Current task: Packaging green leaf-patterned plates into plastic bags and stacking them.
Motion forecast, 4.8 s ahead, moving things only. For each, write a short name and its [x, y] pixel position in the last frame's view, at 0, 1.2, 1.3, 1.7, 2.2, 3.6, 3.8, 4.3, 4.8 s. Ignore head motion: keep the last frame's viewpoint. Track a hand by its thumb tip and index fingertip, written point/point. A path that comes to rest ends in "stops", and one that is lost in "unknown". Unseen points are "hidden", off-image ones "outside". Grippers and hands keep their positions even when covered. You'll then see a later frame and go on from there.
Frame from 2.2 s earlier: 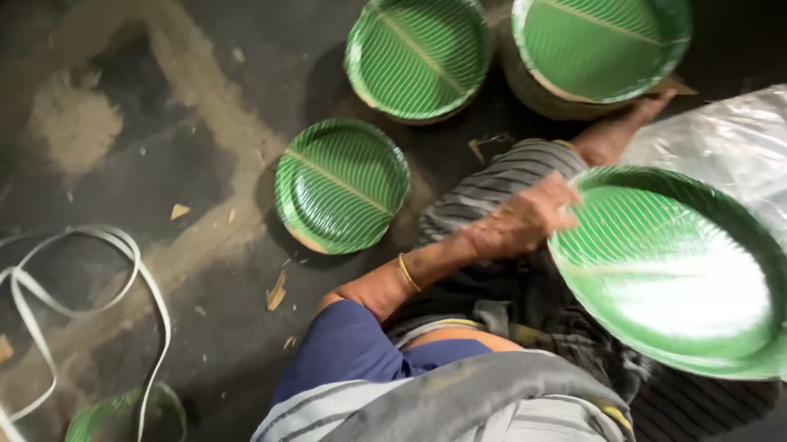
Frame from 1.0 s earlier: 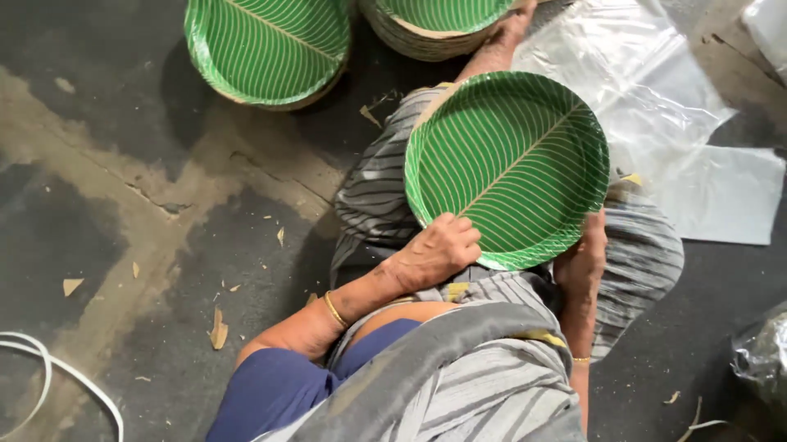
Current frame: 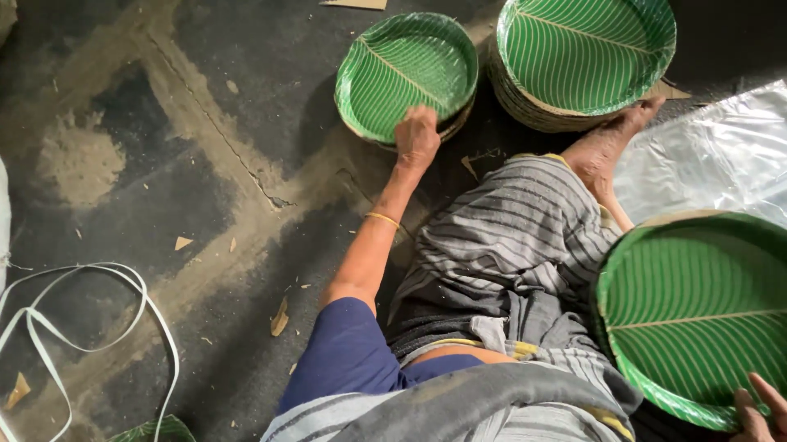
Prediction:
stack of green leaf-patterned plates: [703, 319] [656, 307] [650, 303] [650, 311] [657, 302] [716, 296] [714, 295] [717, 294] [709, 291]
green leaf-patterned plate: [407, 77] [676, 305] [669, 301] hidden hidden hidden hidden hidden hidden
green leaf-patterned plate: [587, 43] [582, 17] [589, 5] [719, 308] [662, 280] hidden hidden hidden hidden
green leaf-patterned plate: hidden hidden [670, 32] [670, 32] [706, 38] hidden hidden hidden hidden
left hand: [429, 124]/[430, 121] [557, 83]/[561, 86] [576, 65]/[585, 55] [621, 194]/[614, 179] [593, 115]/[609, 89] [679, 319]/[699, 311] [661, 292]/[691, 290] [687, 338]/[709, 307] [670, 327]/[694, 313]
right hand: [747, 414]/[742, 407] [766, 414]/[731, 373] [752, 405]/[723, 371] [719, 394]/[735, 382] [752, 396]/[726, 367] [742, 340]/[759, 316] [704, 339]/[757, 316] [710, 323]/[743, 301] [707, 330]/[739, 306]

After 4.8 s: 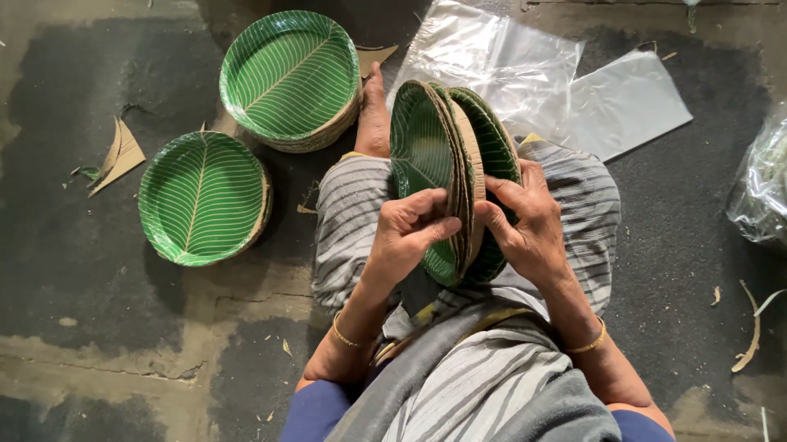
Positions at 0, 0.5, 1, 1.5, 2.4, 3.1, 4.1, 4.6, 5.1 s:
stack of green leaf-patterned plates: [453, 182] [458, 186] [454, 186] [445, 184] [560, 199] [568, 218] [586, 254] [582, 251] [586, 247]
left hand: [457, 224]/[461, 202] [356, 200]/[355, 176] [462, 231]/[461, 215] [443, 226]/[447, 209] [478, 221]/[484, 187] [521, 184]/[520, 167] [512, 101]/[498, 51] [492, 57]/[485, 39] [488, 119]/[489, 120]
right hand: [471, 207]/[478, 174] [483, 210]/[489, 177] [476, 211]/[484, 181] [475, 227]/[483, 183] [628, 238]/[649, 188] [633, 257]/[645, 246] [517, 211]/[569, 164] [515, 210]/[563, 164] [517, 209]/[563, 161]

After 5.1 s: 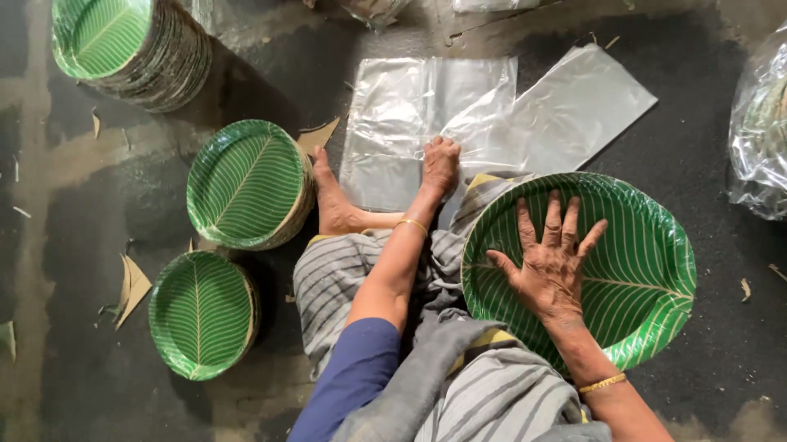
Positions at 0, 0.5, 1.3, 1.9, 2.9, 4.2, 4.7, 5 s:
clear plastic bag: [430, 133] [452, 167] [535, 301] [579, 303] [581, 263] [503, 265] stops
left hand: [454, 157]/[455, 158] [465, 185]/[472, 189] [520, 383]/[509, 370] [481, 239]/[452, 193] [442, 234]/[447, 239] [421, 244]/[413, 242] [387, 238]/[425, 248] [431, 255]/[442, 259]
right hand: [490, 254]/[520, 198] [491, 255]/[521, 204] [624, 310]/[623, 296] [704, 300]/[700, 297] [708, 287]/[711, 280] [508, 276]/[545, 213] [525, 305]/[557, 217] [522, 308]/[554, 220]

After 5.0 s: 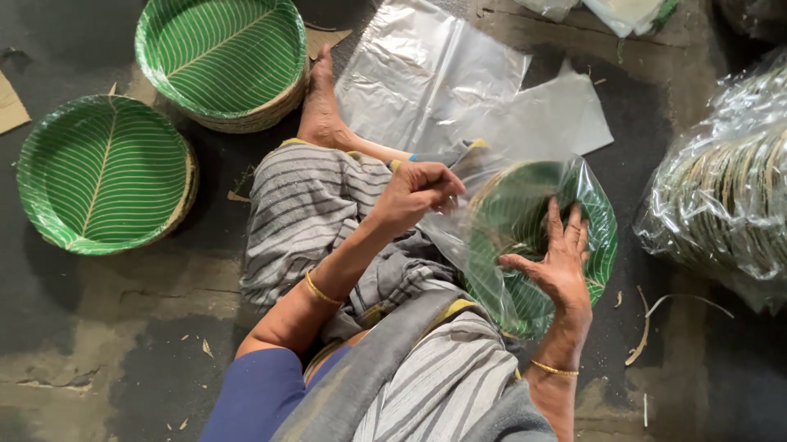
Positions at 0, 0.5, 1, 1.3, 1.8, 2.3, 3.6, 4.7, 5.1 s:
stack of green leaf-patterned plates: [541, 246] [540, 249] [551, 246] [551, 246] [551, 246] [551, 246] [525, 238] [523, 254] [594, 207]
clear plastic bag: [516, 215] [519, 243] [545, 241] [544, 235] [547, 217] [524, 255] [552, 205] [546, 226] [607, 212]
left hand: [457, 188]/[463, 196] [441, 207]/[449, 205] [466, 235]/[454, 231] [463, 217]/[455, 225] [526, 165]/[511, 163] [481, 191]/[509, 189] [491, 148]/[498, 143] [439, 290]/[456, 287] [499, 156]/[482, 158]
right hand: [500, 265]/[553, 198] [501, 270]/[555, 207] [466, 257]/[480, 232] [482, 239]/[485, 236] [541, 226]/[660, 177] [568, 209]/[560, 219] [594, 255]/[605, 245] [601, 286]/[608, 286] [710, 274]/[721, 282]

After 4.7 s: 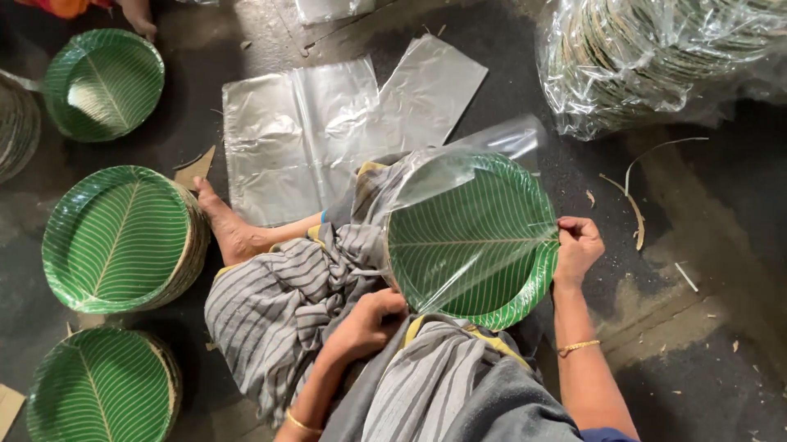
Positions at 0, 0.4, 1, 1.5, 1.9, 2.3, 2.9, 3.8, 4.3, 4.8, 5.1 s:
stack of green leaf-patterned plates: [471, 241] [478, 179] [463, 205] [532, 75] hidden hidden hidden hidden hidden hidden hidden
clear plastic bag: [467, 209] [482, 182] [466, 209] [526, 85] hidden hidden hidden hidden hidden hidden hidden
stack of green leaf-patterned plates: hidden hidden hidden hidden hidden [124, 222] [134, 222] [308, 210] [301, 221] [389, 184] [400, 182]
left hand: [400, 328]/[412, 317] [363, 195]/[350, 206] [358, 265]/[348, 268] [344, 277]/[337, 279] [357, 275]/[346, 279] [332, 252]/[325, 263] [226, 226]/[212, 229] [384, 257]/[377, 242] [374, 239]/[377, 225] [308, 281]/[303, 272] [225, 332]/[216, 320]
right hand: [560, 222]/[563, 221] [613, 173]/[622, 177] [526, 217]/[546, 189] [659, 101]/[639, 102] outside [423, 210]/[402, 202] [391, 250]/[383, 247] [389, 159]/[367, 129] [366, 196]/[346, 159] [524, 173]/[517, 152] [491, 177]/[482, 160]

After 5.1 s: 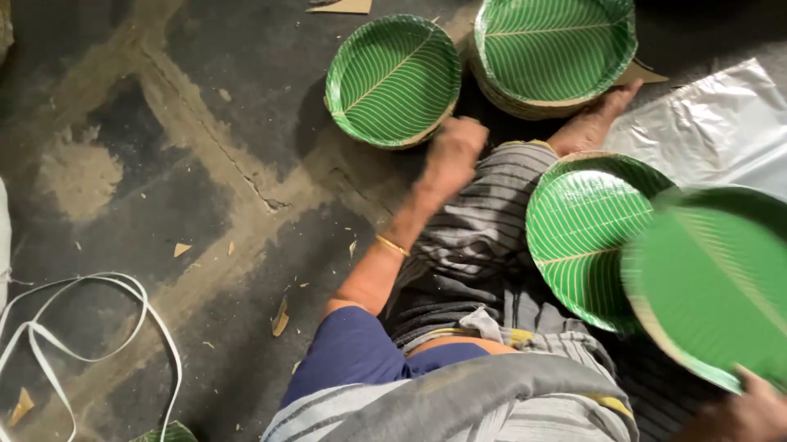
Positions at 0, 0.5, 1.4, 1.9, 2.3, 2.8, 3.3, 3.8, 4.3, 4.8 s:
stack of green leaf-patterned plates: [682, 270] [641, 236] [746, 246] [690, 260] [710, 297] [688, 296] [691, 302] [694, 302] [690, 296] [690, 308]
green leaf-patterned plate: [393, 81] [400, 67] [690, 220] [458, 74] [272, 162] [313, 200] stops
green leaf-patterned plate: hidden hidden [423, 79] [423, 79] [423, 79] [404, 83] [406, 92] [413, 94] [519, 70] [680, 302]
left hand: [467, 153]/[478, 142] [393, 117]/[396, 119] [680, 281]/[706, 277] [402, 125]/[369, 83] [354, 144]/[350, 120] [481, 119]/[481, 112] [451, 141]/[443, 135] [465, 123]/[463, 125] [465, 139]/[476, 132] [570, 151]/[569, 139]
right hand: [732, 379]/[753, 364] [662, 314]/[684, 281] [677, 292]/[726, 273] [709, 338]/[731, 315] [726, 382]/[746, 368] [696, 375]/[713, 358] [703, 383]/[719, 370] [713, 388]/[731, 374] [726, 378]/[726, 363] [773, 419]/[734, 396]

